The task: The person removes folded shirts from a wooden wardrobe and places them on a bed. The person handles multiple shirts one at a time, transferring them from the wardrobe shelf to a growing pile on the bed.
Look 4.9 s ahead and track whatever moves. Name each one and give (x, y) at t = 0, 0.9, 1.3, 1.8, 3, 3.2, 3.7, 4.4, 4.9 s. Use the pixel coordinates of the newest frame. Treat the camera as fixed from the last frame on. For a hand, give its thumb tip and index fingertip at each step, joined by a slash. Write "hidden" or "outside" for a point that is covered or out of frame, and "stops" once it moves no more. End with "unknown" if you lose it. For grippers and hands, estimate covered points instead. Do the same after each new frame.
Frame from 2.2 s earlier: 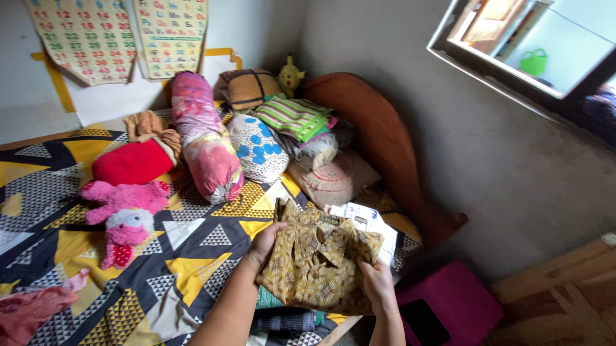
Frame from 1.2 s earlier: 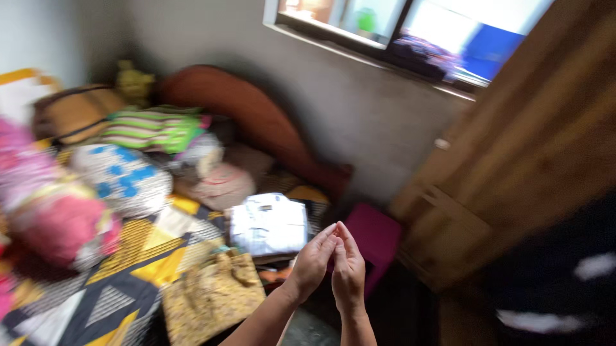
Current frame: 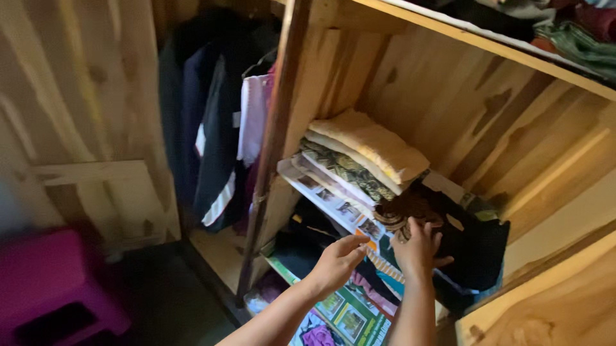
black shirt with gold pattern: (450, 235) (467, 211) (399, 202) (295, 235) outside outside outside stops
left hand: (364, 248)/(369, 240) (384, 243)/(391, 239) (361, 204)/(386, 210) (266, 211)/(299, 205) unknown
right hand: (392, 240)/(411, 220) (470, 223)/(470, 226) (404, 232)/(404, 241) (327, 252)/(334, 227) outside outside outside (90, 335)/(84, 300) (377, 241)/(387, 228)

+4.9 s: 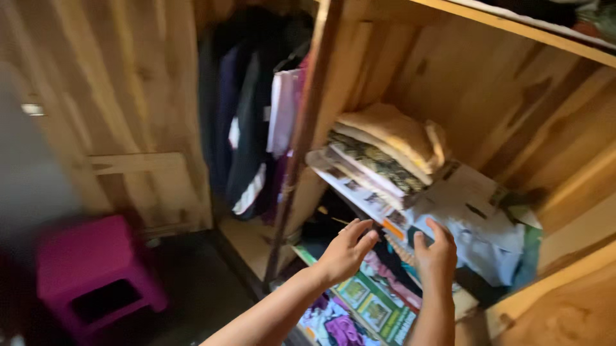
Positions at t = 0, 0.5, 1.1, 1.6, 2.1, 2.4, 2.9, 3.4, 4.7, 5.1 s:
light blue collared shirt: (472, 231) (485, 228) (428, 233) (300, 235) outside outside hidden outside hidden hidden
left hand: (376, 237)/(371, 222) (405, 211)/(417, 221) (413, 215)/(438, 232) (277, 198)/(314, 196) outside/(26, 306) outside unknown
right hand: (417, 234)/(427, 222) (455, 238)/(457, 232) (421, 242)/(413, 242) (328, 259)/(327, 239) (174, 296)/(165, 296) outside outside outside (250, 226)/(257, 201) (386, 170)/(396, 154)

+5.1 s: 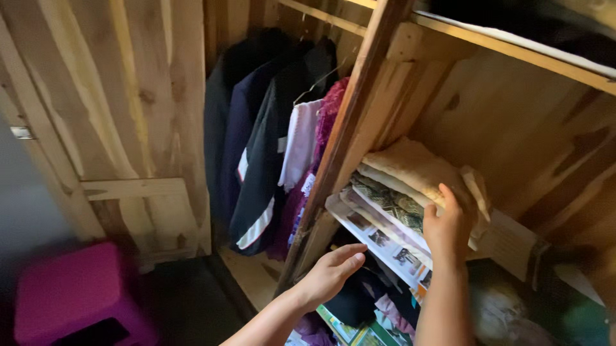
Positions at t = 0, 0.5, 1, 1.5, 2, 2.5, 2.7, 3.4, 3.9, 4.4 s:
cream shirt with yellow embroidery: (422, 171) (424, 168) (395, 214) (323, 252) (130, 337) outside outside outside hidden hidden
left hand: (362, 257)/(368, 249) (384, 245)/(391, 245) (390, 206)/(418, 211) (305, 213)/(345, 214) outside/(63, 275) unknown
right hand: (431, 200)/(442, 183) (440, 192)/(444, 188) (410, 265)/(414, 252) (374, 262)/(393, 241) (220, 292)/(205, 263) outside outside outside (167, 341)/(165, 312) (387, 257)/(390, 237)

